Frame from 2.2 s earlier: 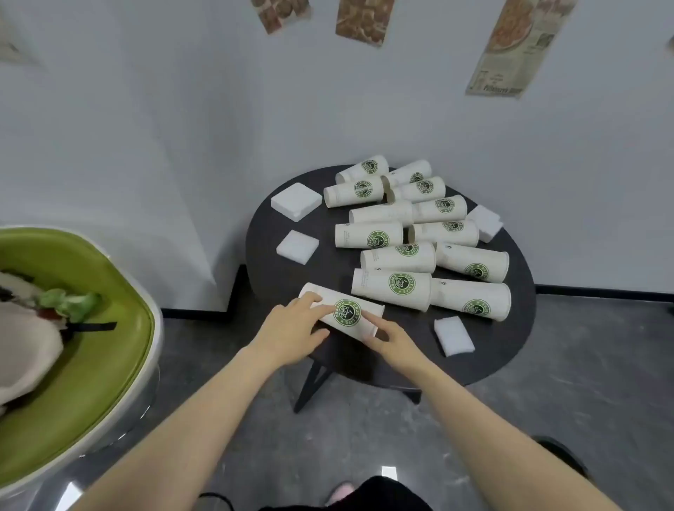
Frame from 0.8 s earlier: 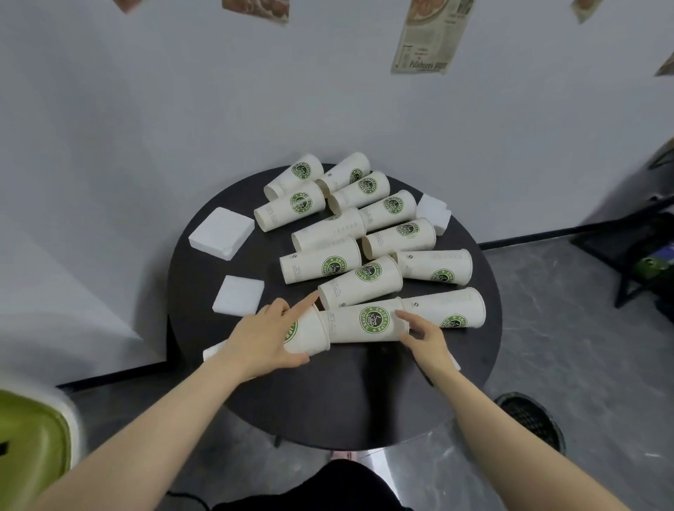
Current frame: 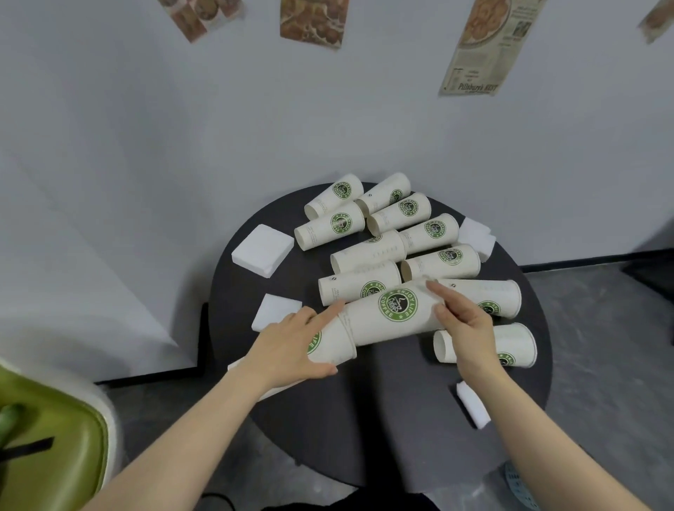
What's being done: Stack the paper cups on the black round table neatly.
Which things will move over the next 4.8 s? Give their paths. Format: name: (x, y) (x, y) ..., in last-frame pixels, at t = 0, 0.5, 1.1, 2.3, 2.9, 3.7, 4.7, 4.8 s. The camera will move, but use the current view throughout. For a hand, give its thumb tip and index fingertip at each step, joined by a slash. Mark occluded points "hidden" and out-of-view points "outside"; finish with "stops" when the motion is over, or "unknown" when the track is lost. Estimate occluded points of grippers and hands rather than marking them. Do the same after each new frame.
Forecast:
white paper cup with green logo: (300, 353) (358, 343) (382, 357) (364, 358) (349, 368) (325, 386) (331, 375) (329, 374)
white paper cup with green logo: (390, 313) (413, 328) (430, 347) (415, 345) hidden hidden hidden hidden
white paper cup with green logo: (495, 346) (495, 346) (483, 345) (441, 334) (405, 335) (368, 340) hidden hidden
white paper cup with green logo: (408, 306) (408, 306) (408, 306) (408, 306) (408, 306) (406, 314) (409, 329) (404, 331)
left hand: (340, 360)/(341, 291) (397, 363)/(397, 290) (429, 367)/(427, 302) (420, 367)/(418, 298) (418, 362)/(401, 296) (389, 364)/(363, 298) (408, 369)/(391, 295) (406, 364)/(388, 294)
right hand: (433, 308)/(428, 285) (418, 332)/(411, 302) (511, 339)/(517, 314) (478, 333)/(473, 308) (413, 334)/(406, 309) (436, 312)/(428, 291) (411, 333)/(405, 310) (406, 335)/(394, 312)

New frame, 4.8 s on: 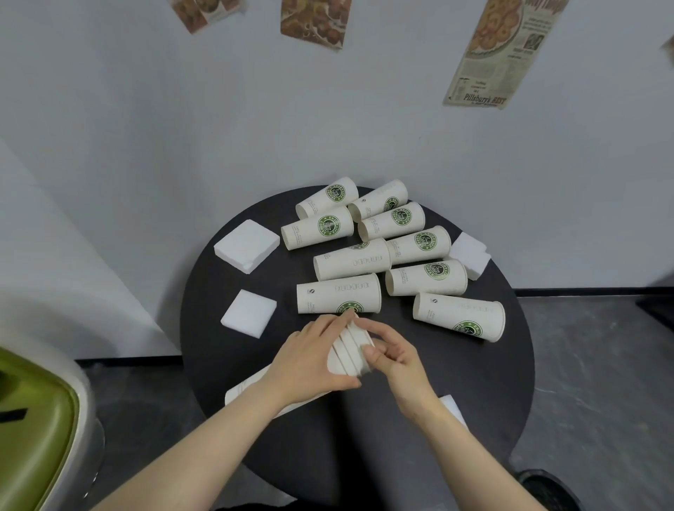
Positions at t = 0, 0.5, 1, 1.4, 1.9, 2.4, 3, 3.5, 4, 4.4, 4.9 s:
white paper cup with green logo: (279, 379) (275, 385) (241, 398) (240, 399) (239, 399) (230, 394) (308, 386) (363, 391) (365, 390) (354, 388) (357, 397)
white paper cup with green logo: (360, 342) (346, 330) (312, 328) (313, 335) (318, 343) hidden hidden hidden hidden hidden hidden
white paper cup with green logo: (339, 295) (339, 295) (339, 295) (353, 297) (360, 310) (344, 359) (403, 364) (434, 336) (428, 331) (421, 331) hidden
left hand: (362, 378)/(354, 302) (350, 367)/(326, 290) (320, 365)/(288, 289) (319, 372)/(291, 295) (322, 378)/(300, 298) (320, 411)/(320, 317) (404, 394)/(401, 314) (441, 367)/(414, 303) (434, 360)/(409, 299) (425, 359)/(403, 298) (426, 360)/(396, 299)
right hand: (362, 347)/(355, 322) (377, 305)/(372, 287) (365, 303)/(357, 290) (380, 293)/(381, 274) (399, 305)/(397, 283) (360, 360)/(359, 334) (401, 366)/(395, 338) (495, 330)/(495, 304) (494, 315)/(490, 294) (497, 299)/(497, 276) (474, 309)/(468, 289)

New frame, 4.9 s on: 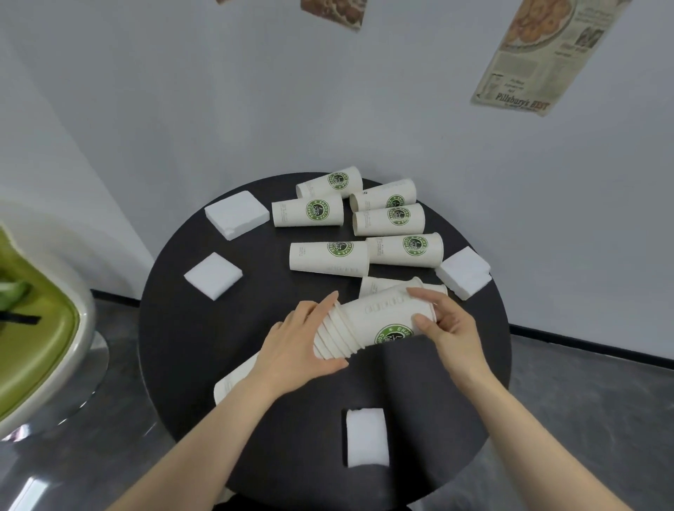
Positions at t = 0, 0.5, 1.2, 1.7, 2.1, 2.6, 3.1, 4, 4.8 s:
white paper cup with green logo: (257, 373) (274, 357) (270, 338) (264, 351) (256, 363) (256, 367) (244, 355) (225, 347) (227, 363)
white paper cup with green logo: (388, 317) (364, 317) (366, 306) (362, 315) (357, 323) hidden hidden hidden hidden
white paper cup with green logo: (400, 287) (400, 287) (406, 311) (405, 316) (410, 300) (370, 320) (345, 321) (329, 304) hidden
white paper cup with green logo: (330, 257) (330, 257) (330, 257) (330, 257) (330, 257) (330, 257) (330, 257) (334, 285) (380, 290)
left hand: (347, 359)/(333, 288) (365, 352)/(349, 281) (354, 340)/(349, 275) (352, 348)/(346, 283) (348, 355)/(340, 287) (350, 362)/(340, 292) (347, 351)/(331, 276) (322, 332)/(308, 266) (325, 342)/(313, 273)
right hand: (414, 318)/(409, 293) (361, 329)/(347, 309) (426, 318)/(430, 291) (435, 326)/(431, 305) (448, 304)/(450, 281) (387, 330)/(378, 305) (340, 328)/(330, 302) (361, 293)/(357, 271) (419, 288)/(420, 256)

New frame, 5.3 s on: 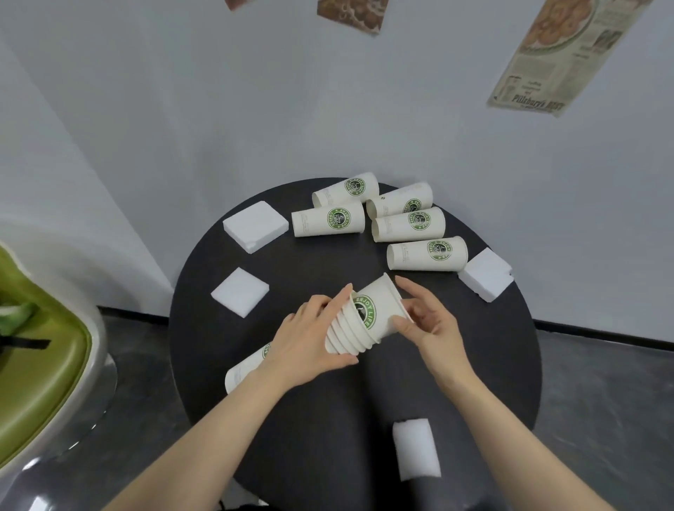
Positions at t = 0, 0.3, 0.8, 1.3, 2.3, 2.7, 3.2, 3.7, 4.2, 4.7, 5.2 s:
white paper cup with green logo: (259, 365) (260, 357) (283, 326) (289, 307) (279, 329) (266, 339) (275, 333) (287, 313) (292, 295) (291, 294) (280, 307)
white paper cup with green logo: (379, 308) (372, 307) (382, 287) (381, 264) (376, 281) hidden hidden hidden hidden hidden hidden
white paper cup with green logo: (428, 254) (428, 254) (428, 254) (427, 253) (421, 257) (389, 279) (374, 283) (380, 269) (372, 249) (372, 248) (369, 259)
left hand: (359, 355)/(348, 279) (362, 351)/(352, 276) (383, 320)/(374, 253) (380, 292)/(366, 234) (374, 311)/(360, 252) (365, 322)/(351, 259) (374, 317)/(357, 253) (384, 296)/(368, 240) (376, 271)/(354, 220) (376, 269)/(353, 221) (371, 283)/(350, 234)
right hand: (391, 320)/(394, 280) (377, 328)/(376, 296) (385, 300)/(382, 272) (448, 258)/(449, 234) (461, 256)/(462, 230) (413, 276)/(408, 248) (373, 293)/(372, 262) (389, 263)/(388, 245) (421, 225)/(423, 205) (424, 236)/(419, 218) (443, 233)/(447, 209)

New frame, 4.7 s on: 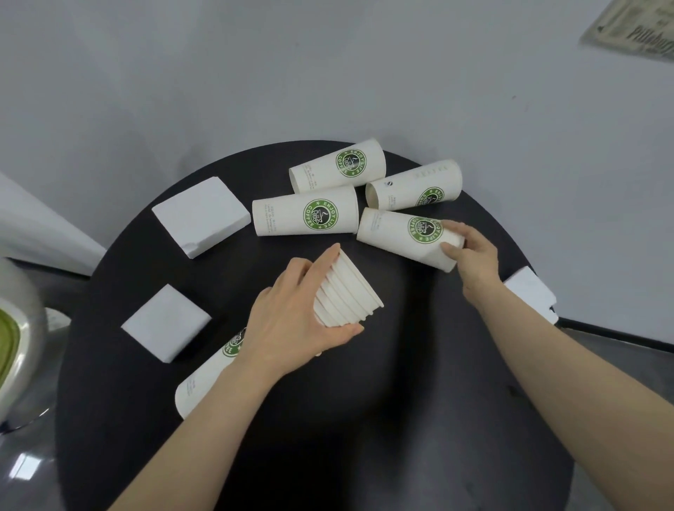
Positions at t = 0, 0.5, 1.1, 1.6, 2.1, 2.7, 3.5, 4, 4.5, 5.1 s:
white paper cup with green logo: (216, 373) (187, 408) (108, 461) (94, 476) (92, 461) (112, 435) (121, 458) (117, 499) outside outside
white paper cup with green logo: (361, 279) (349, 316) hidden hidden hidden hidden hidden hidden hidden hidden
white paper cup with green logo: (411, 237) (426, 268) (363, 303) (293, 344) (271, 330) (284, 298) (308, 325) (319, 366) (306, 383) hidden
white paper cup with green logo: (306, 213) (306, 213) (306, 213) (306, 213) (306, 213) (305, 213) (346, 255) (399, 287) (379, 333) (335, 369)
left hand: (360, 327)/(334, 242) (346, 366)/(323, 271) (290, 397)/(266, 292) (290, 412)/(250, 299) (291, 363)/(250, 270) (294, 334)/(249, 251) (308, 374)/(276, 277) (320, 413)/(288, 312) (303, 435)/(268, 327) (302, 446)/(265, 333)
right hand: (442, 252)/(439, 226) (478, 279)/(492, 246) (426, 302)/(427, 268) (304, 363)/(273, 343) (272, 343)/(245, 322) (342, 231)/(341, 204) (393, 254)/(390, 225) (472, 289)/(484, 255) (468, 331)/(475, 300) (375, 375)/(365, 345)

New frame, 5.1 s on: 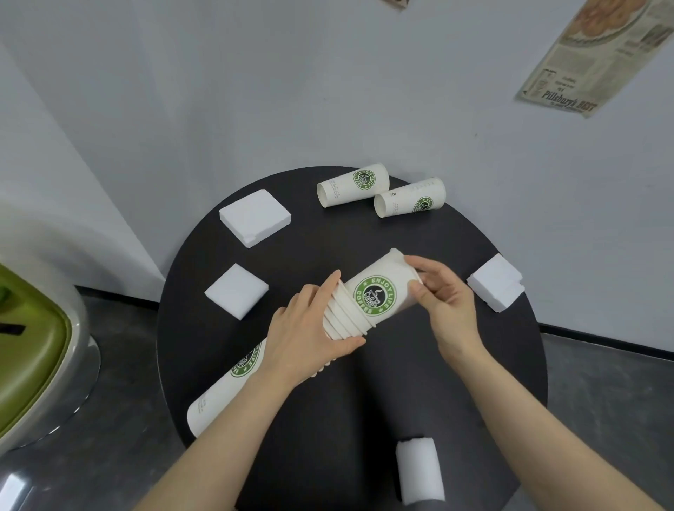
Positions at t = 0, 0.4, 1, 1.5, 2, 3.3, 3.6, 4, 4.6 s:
white paper cup with green logo: (229, 388) (245, 376) (272, 348) (276, 332) (334, 308) (307, 188) (293, 150) (296, 156) (301, 167)
white paper cup with green logo: (381, 288) (376, 290) (389, 273) (381, 253) (390, 214) (316, 94) (306, 59) (298, 79) (306, 90)
left hand: (364, 336)/(334, 268) (378, 330)/(350, 262) (398, 308)/(368, 238) (386, 278)/(365, 226) (396, 242)/(365, 186) (310, 105)/(283, 67) (300, 66)/(273, 30) (295, 86)/(272, 53) (294, 108)/(274, 78)
right hand: (409, 283)/(403, 261) (382, 297)/(372, 275) (392, 285)/(380, 259) (383, 262)/(373, 239) (400, 244)/(361, 255) (323, 117)/(342, 85) (308, 75)/(333, 47) (302, 92)/(314, 70) (308, 115)/(325, 86)

